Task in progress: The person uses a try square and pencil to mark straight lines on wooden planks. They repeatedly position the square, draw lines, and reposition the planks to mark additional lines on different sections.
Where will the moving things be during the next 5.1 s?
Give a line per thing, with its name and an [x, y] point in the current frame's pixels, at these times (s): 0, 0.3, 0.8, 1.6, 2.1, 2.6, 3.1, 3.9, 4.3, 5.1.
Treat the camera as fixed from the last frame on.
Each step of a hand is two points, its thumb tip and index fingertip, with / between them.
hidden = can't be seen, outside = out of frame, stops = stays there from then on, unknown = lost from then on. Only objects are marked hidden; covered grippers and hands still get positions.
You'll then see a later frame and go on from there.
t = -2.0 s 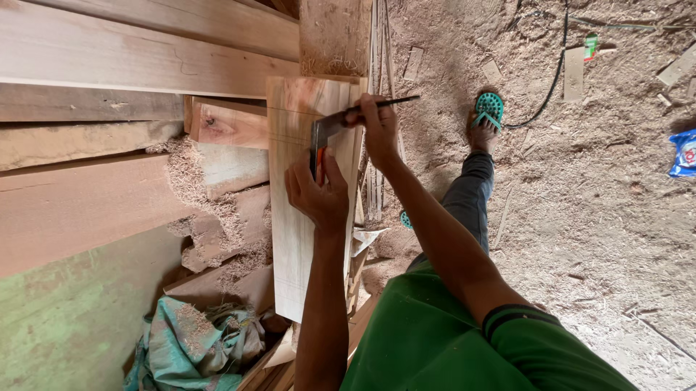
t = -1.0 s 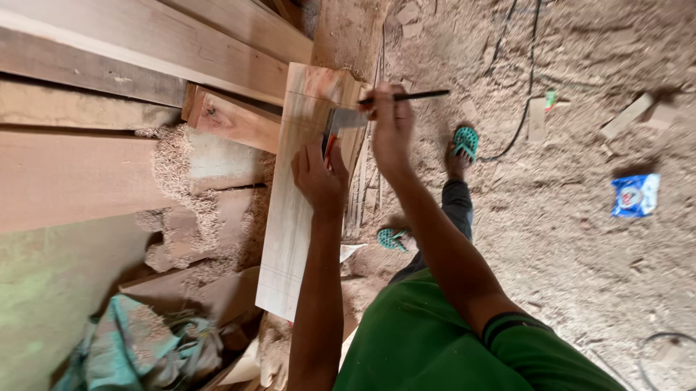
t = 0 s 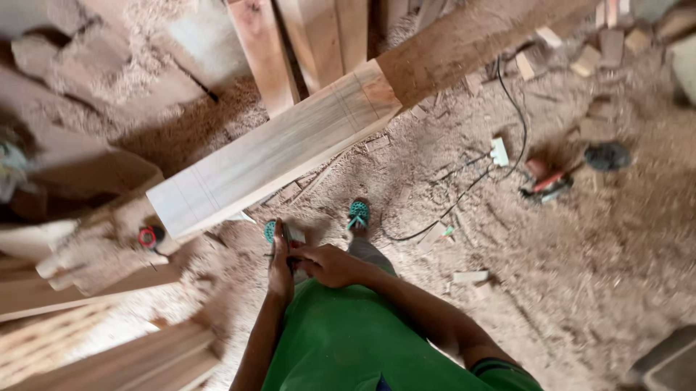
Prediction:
try square with orange handle: [289, 239] [298, 253] [243, 234] [230, 210] [233, 207] [233, 205] [234, 201] [233, 201] [234, 198] [232, 194]
black pencil: [294, 257] [294, 274] [258, 294] [306, 247] [314, 240] [306, 234] [275, 240] [257, 218] [270, 212] [228, 231]
left hand: [276, 237]/[278, 221] [284, 256]/[282, 234] [221, 288]/[252, 261] [293, 248]/[304, 231] [305, 239]/[309, 225] [299, 230]/[301, 217] [268, 236]/[270, 225] [249, 214]/[251, 206] [264, 209]/[266, 203] [220, 226]/[227, 217]
right hand: [302, 265]/[291, 255] [313, 268]/[308, 247] [258, 229]/[263, 227] [244, 207]/[242, 194] [247, 204]/[252, 192] [247, 201]/[255, 190] [249, 197]/[255, 187] stops

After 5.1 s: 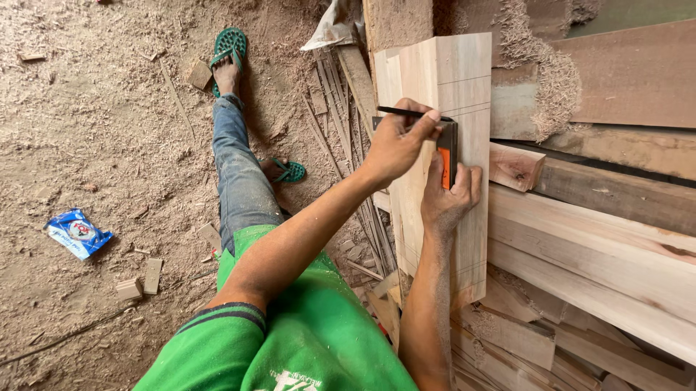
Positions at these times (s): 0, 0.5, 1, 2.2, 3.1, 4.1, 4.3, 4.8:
try square with orange handle: [446, 135] [439, 129] [439, 128] [438, 125] [446, 127] [437, 100] stops
black pencil: [414, 114] [373, 130] [377, 133] [356, 114] [410, 108] [367, 129] [366, 121] [379, 88]
left hand: [433, 116]/[431, 121] [392, 128]/[389, 135] [396, 133]/[392, 139] [367, 106]/[371, 110] [435, 106]/[429, 122] [382, 125]/[384, 138] [383, 115]/[385, 124] [394, 81]/[399, 88]
right hand: [437, 157]/[447, 166] [438, 154]/[452, 162] [437, 155]/[449, 160] [437, 152]/[449, 163] [437, 154]/[448, 160] [438, 129]/[446, 136] stops

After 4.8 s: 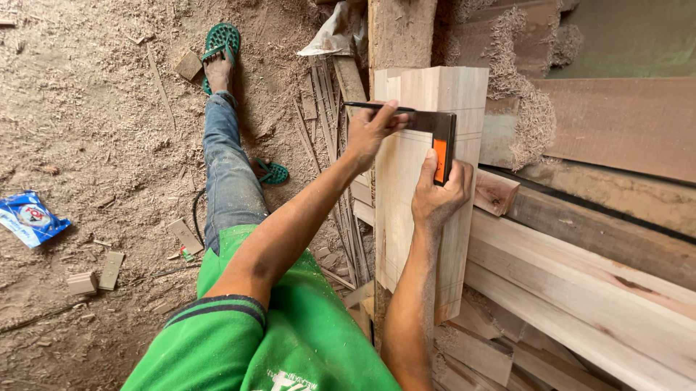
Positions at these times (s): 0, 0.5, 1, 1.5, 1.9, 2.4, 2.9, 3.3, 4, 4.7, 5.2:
try square with orange handle: [437, 124] [437, 124] [442, 127] [431, 181] [367, 231] [352, 143] [371, 127] [399, 118] [383, 164] [377, 159] [366, 182]
black pencil: [378, 106] [346, 103] [413, 107] [358, 163] [372, 182] [377, 104] [380, 86] [380, 126] [373, 155] [363, 179] [378, 200]
left hand: [394, 102]/[397, 109] [358, 96]/[360, 103] [434, 102]/[424, 113] [383, 177]/[373, 193] [381, 195]/[385, 212] [386, 118]/[390, 110] [390, 98]/[387, 98] [384, 144]/[385, 139] [374, 178]/[379, 169] [378, 199]/[381, 175] [392, 221]/[396, 185]
right hand: [432, 152]/[442, 160] [432, 152]/[441, 164] [432, 152]/[442, 160] [426, 215]/[435, 228] [359, 231]/[369, 230] [345, 161]/[343, 169] [366, 133]/[369, 134] [363, 156]/[368, 157] [365, 193]/[368, 190] [360, 210]/[365, 201] [350, 204]/[358, 193]

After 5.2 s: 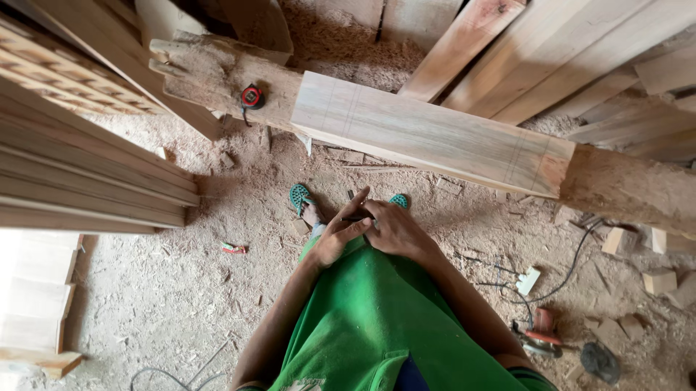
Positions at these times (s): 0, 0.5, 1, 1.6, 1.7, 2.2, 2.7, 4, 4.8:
try square with orange handle: [357, 206] [385, 215] [453, 253] [441, 251] [454, 255] [575, 187] [574, 161] [582, 167] [582, 167]
black pencil: [357, 218] [386, 214] [453, 250] [449, 258] [463, 262] [561, 181] [613, 189] [453, 163] [510, 265]
pale wooden plank with grey grain: [431, 133] [431, 133] [428, 132] [391, 164] [390, 164] [341, 151] [341, 159] [326, 125] [427, 30]
left hand: [369, 222]/[364, 189] [388, 219]/[397, 190] [412, 168]/[453, 107] [394, 206]/[411, 141] [393, 204]/[398, 140] [313, 153]/[326, 155] [316, 161]/[350, 163] [322, 88]/[363, 99] outside
right hand: [365, 227]/[364, 214] [383, 222]/[388, 208] [451, 257]/[460, 258] [443, 255]/[448, 258] [457, 250]/[459, 257] [554, 187]/[588, 181] [627, 173]/[609, 175] [439, 152]/[437, 160] [510, 251]/[497, 247]

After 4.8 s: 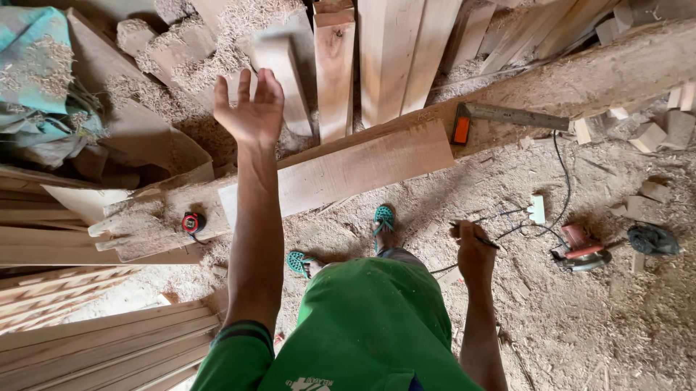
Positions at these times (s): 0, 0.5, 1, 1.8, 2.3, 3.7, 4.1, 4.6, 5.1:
try square with orange handle: [484, 114] [485, 117] [478, 141] [529, 179] [463, 183] [377, 137] [391, 115] [385, 109] [386, 113]
black pencil: [476, 236] [479, 132] [471, 147] [532, 188] [472, 198] [447, 138] [448, 133] [445, 134] [443, 135]
pinkish wooden plank: [337, 174] [337, 174] [337, 174] [333, 179] [314, 149] [331, 179] stops
left hand: [220, 81]/[244, 69] [345, 256]/[348, 246] [355, 208]/[350, 199] [335, 202]/[338, 158] [325, 173]/[319, 119] [363, 133]/[348, 130] [389, 132]/[372, 117] stops
right hand: [467, 225]/[458, 225] [463, 135]/[485, 135] [454, 154]/[465, 165] [512, 181]/[511, 186] [446, 184]/[448, 194] [450, 129]/[437, 134] [444, 129]/[437, 132] [439, 130]/[434, 134] [435, 132]/[431, 134]

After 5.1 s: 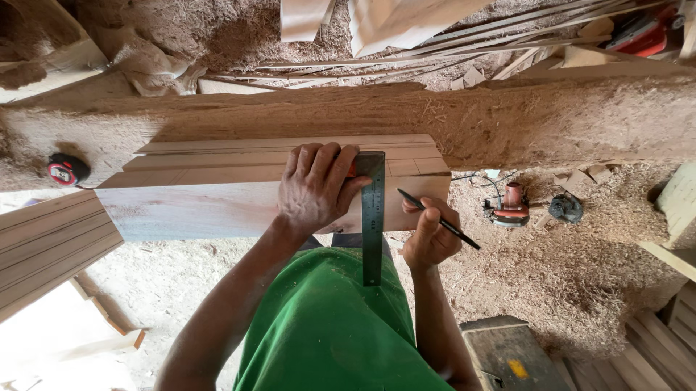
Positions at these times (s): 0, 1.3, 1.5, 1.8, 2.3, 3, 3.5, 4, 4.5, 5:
try square with orange handle: [372, 190] [379, 194] [380, 194] [381, 195] [390, 194] [411, 193] [411, 196] [408, 204] [240, 280] [114, 240]
black pencil: [439, 219] [440, 219] [427, 215] [411, 273] [531, 182] [491, 222] [447, 274] [573, 201] [311, 325] hidden
left hand: [369, 181]/[351, 148] [369, 183]/[360, 148] [370, 183]/[360, 149] [369, 183]/[359, 150] [378, 182]/[368, 150] [401, 184]/[393, 149] [402, 184]/[392, 150] [385, 183]/[379, 153] [264, 247]/[239, 265] [171, 322]/[85, 251]
right hand: [432, 213]/[425, 201] [434, 211]/[423, 197] [416, 209]/[412, 194] [406, 256]/[400, 249] [523, 174]/[506, 147] [486, 213]/[474, 198] [437, 252]/[430, 245] [548, 197]/[514, 174] [294, 296]/[298, 296] [209, 215]/[209, 202]

